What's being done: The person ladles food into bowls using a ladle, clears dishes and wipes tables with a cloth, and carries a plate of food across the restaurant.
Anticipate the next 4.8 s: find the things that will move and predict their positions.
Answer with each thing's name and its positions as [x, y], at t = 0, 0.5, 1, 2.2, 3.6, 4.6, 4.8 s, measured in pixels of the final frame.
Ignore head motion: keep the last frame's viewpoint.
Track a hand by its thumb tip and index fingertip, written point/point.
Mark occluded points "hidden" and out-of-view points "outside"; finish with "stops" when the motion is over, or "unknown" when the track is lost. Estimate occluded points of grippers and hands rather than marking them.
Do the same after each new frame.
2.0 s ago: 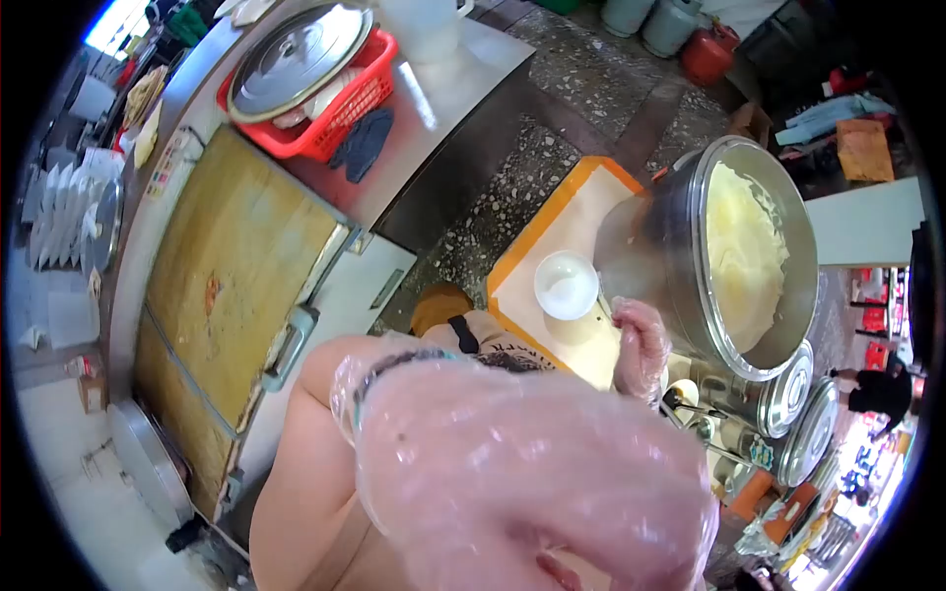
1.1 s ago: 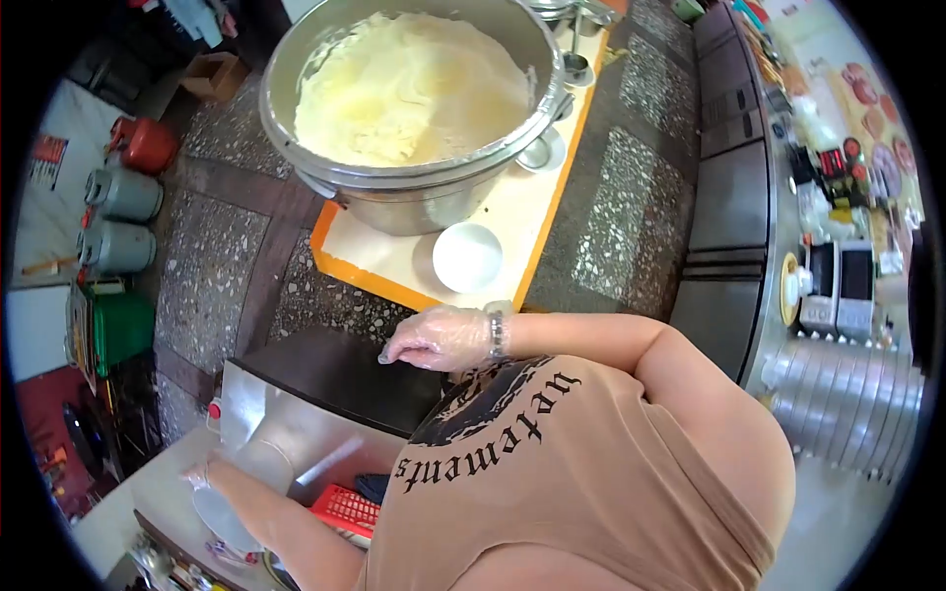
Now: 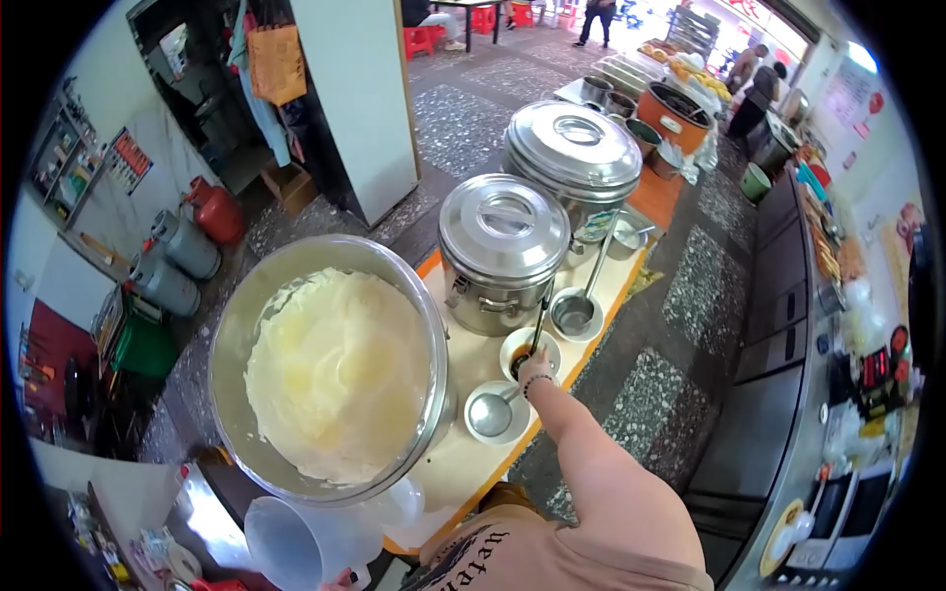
translucent plastic pitcher: [307, 544] [303, 532] [286, 521] [302, 531] [303, 539] [291, 531] [292, 531]
wide steel ladle: [495, 411] [512, 386] [345, 326] [319, 405] [253, 496] [304, 400] [321, 354]
left hand: [343, 587]/[344, 585] [300, 586]/[316, 570] [294, 579]/outside [322, 585]/outside [314, 587]/outside stops
right hand: [528, 375]/[531, 366] [554, 423]/[566, 420] [419, 400]/[439, 385] [351, 406]/[372, 391] [293, 484]/[309, 464] [378, 432]/[381, 424] [384, 370]/[395, 358]

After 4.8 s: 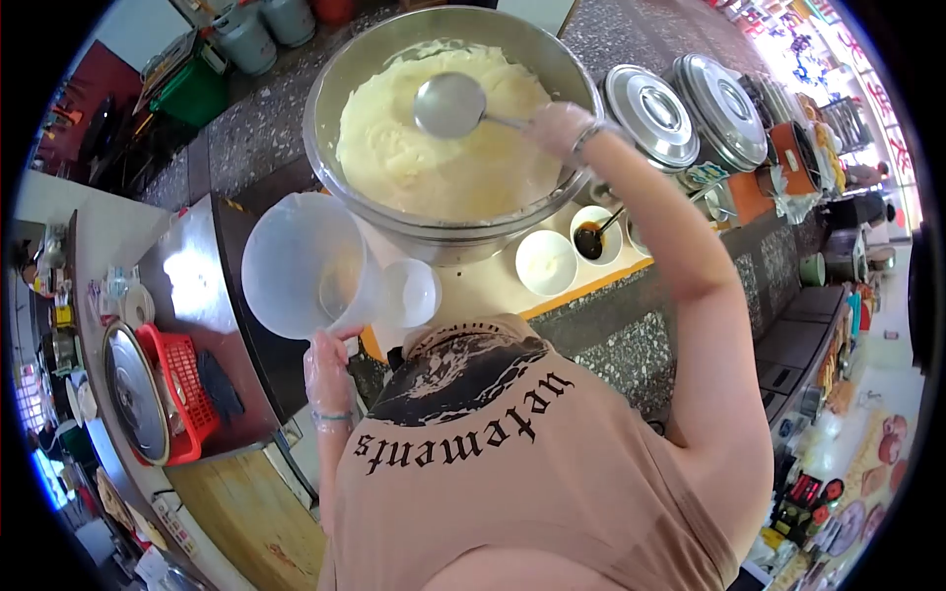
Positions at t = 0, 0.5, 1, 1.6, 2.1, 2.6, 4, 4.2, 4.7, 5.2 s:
translucent plastic pitcher: [313, 267] [294, 267] [283, 262] [275, 254] [254, 254] [238, 245] [273, 230] [286, 219] [296, 214] [260, 261]
wide steel ladle: [454, 106] [434, 94] [429, 90] [458, 130] [465, 138] [455, 114] [452, 124] [472, 148] [480, 166] [399, 140]
left hand: [317, 332]/[340, 362] [313, 330]/[338, 361] [309, 325]/[332, 355] [277, 315]/[295, 349] [262, 311]/[279, 345] [263, 306]/[278, 339] [282, 310]/[307, 341] [288, 306]/[313, 339] [293, 309]/[321, 341] [305, 328]/[330, 356]
right hand: [532, 140]/[541, 139] [487, 161]/[489, 152] [466, 146]/[467, 145] [408, 196]/[416, 187] [411, 199]/[420, 192] [447, 191]/[452, 182] [536, 104]/[537, 95] [534, 117]/[538, 110] [520, 124]/[525, 115] [461, 79]/[478, 71]

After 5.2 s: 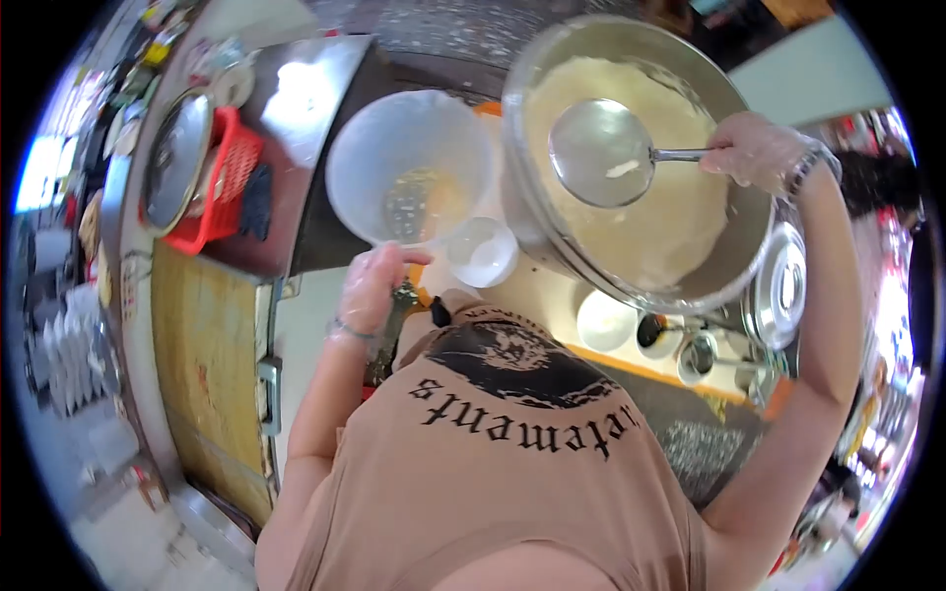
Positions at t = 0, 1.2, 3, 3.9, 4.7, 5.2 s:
translucent plastic pitcher: [409, 170] [263, 70] [289, 52] stops
wide steel ladle: [608, 154] [683, 182] [609, 321] stops
left hand: [391, 245]/[394, 284] [269, 81]/[288, 79] [358, 287]/[356, 278] [516, 481]/[530, 483] [687, 580]/[686, 581] [696, 585]/[693, 583]
right hand: [705, 162]/[718, 163] [623, 335]/[612, 348] [581, 357]/[582, 357] [447, 526]/[456, 516] [623, 583]/[622, 577] outside

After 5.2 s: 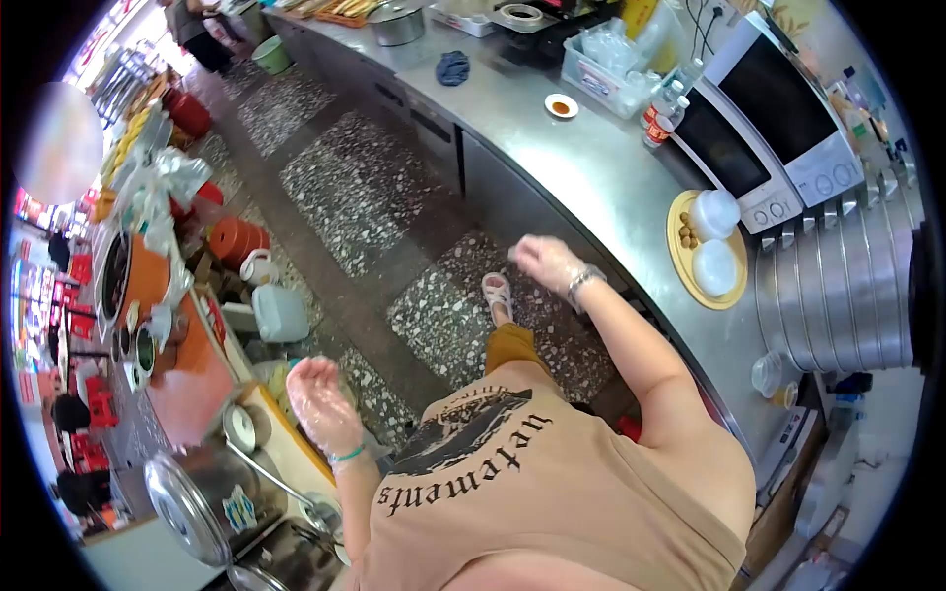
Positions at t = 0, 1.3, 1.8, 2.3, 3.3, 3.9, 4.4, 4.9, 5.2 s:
small white sauce dish: [560, 106] [560, 106] [562, 107] [558, 112] [431, 150] [371, 457] [471, 562] outside outside
left hand: [297, 382]/[305, 363] [458, 51]/[469, 61] [440, 55]/[451, 60] [496, 68]/[511, 75] [381, 283]/[395, 268] [404, 495]/[398, 482] [487, 555]/[475, 547] outside outside
right hand: [516, 258]/[522, 259] [564, 130]/[561, 135] [575, 118]/[569, 123] [572, 118]/[571, 119] [446, 134]/[444, 136] [358, 433]/[356, 426] [440, 547]/[441, 543] outside outside

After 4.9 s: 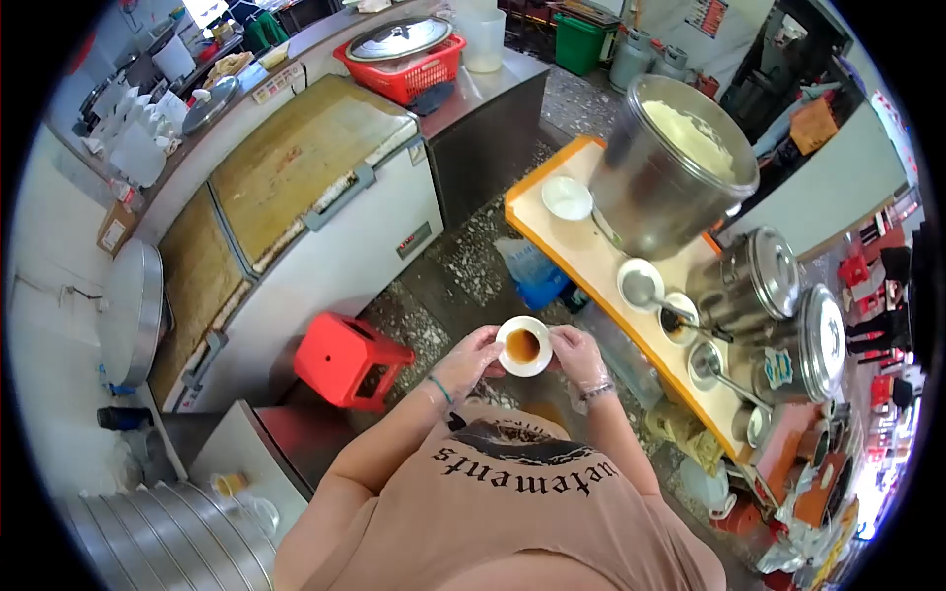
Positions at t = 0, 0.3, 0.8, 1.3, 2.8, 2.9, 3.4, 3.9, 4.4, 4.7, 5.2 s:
small white sauce dish: [523, 346] [496, 210] [475, 95] [494, 49] [510, 51] [507, 56] [507, 55] [507, 55] [507, 55] hidden hidden
dark blue cloth: [433, 98] [433, 98] [433, 98] [433, 98] [433, 98] [433, 98] [433, 98] [426, 97] [546, 48] [643, 69] [754, 131]
left hand: [503, 343]/[512, 337] [472, 220]/[477, 217] [451, 98]/[451, 100] [477, 55]/[481, 59] [508, 66]/[502, 70] [504, 72]/[499, 76] [500, 72]/[494, 81] [446, 85]/[434, 90] [555, 43]/[550, 47] [647, 61]/[650, 68] [759, 124]/[762, 129]
right hand: [552, 337]/[544, 339] [543, 231]/[536, 236] [518, 95]/[514, 105] [531, 60]/[527, 65] [607, 29]/[606, 32] [603, 29]/[603, 32] [569, 35]/[572, 38] [544, 48]/[547, 52] [546, 47]/[547, 53] [608, 57]/[609, 62] [751, 120]/[758, 133]

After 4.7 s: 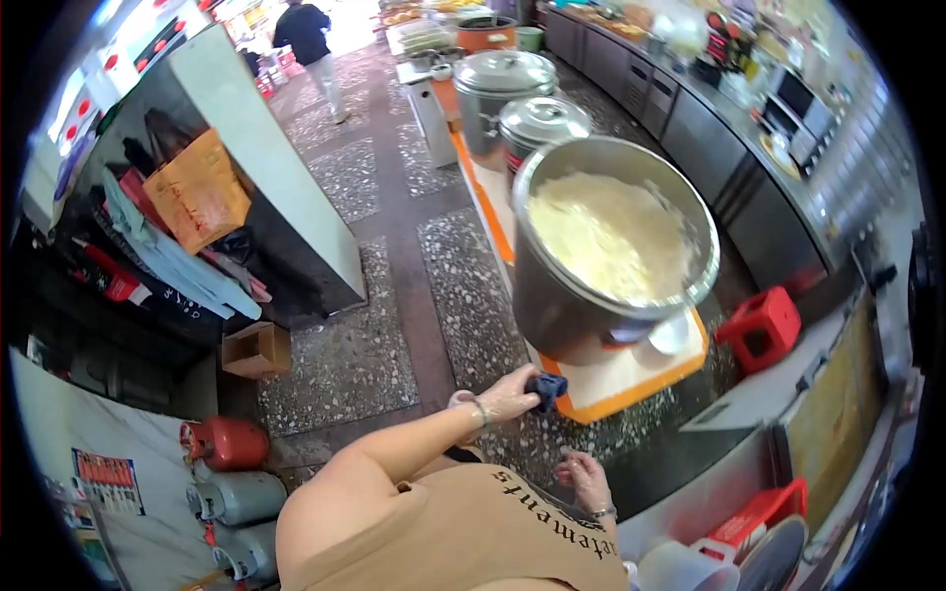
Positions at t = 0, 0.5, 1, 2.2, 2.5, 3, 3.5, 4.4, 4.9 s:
dark blue cloth: [547, 390] [373, 215] [372, 102] [270, 76] [257, 77] [234, 94] [205, 112] [198, 125] [192, 127]
left hand: [534, 397]/[540, 379] [365, 213]/[370, 207] [362, 104]/[362, 105] [262, 83]/[264, 85] [251, 85]/[251, 89] [219, 102]/[216, 106] [186, 129]/[186, 131] [174, 134]/[174, 136] [192, 135]/[194, 137]
right hand: [570, 461]/[564, 456] [368, 229]/[378, 211] [377, 106]/[379, 105] [275, 69]/[273, 74] [258, 72]/[257, 76] [233, 91]/[232, 94] [204, 109]/[204, 111] [198, 123]/[197, 125] [194, 122]/[194, 124]

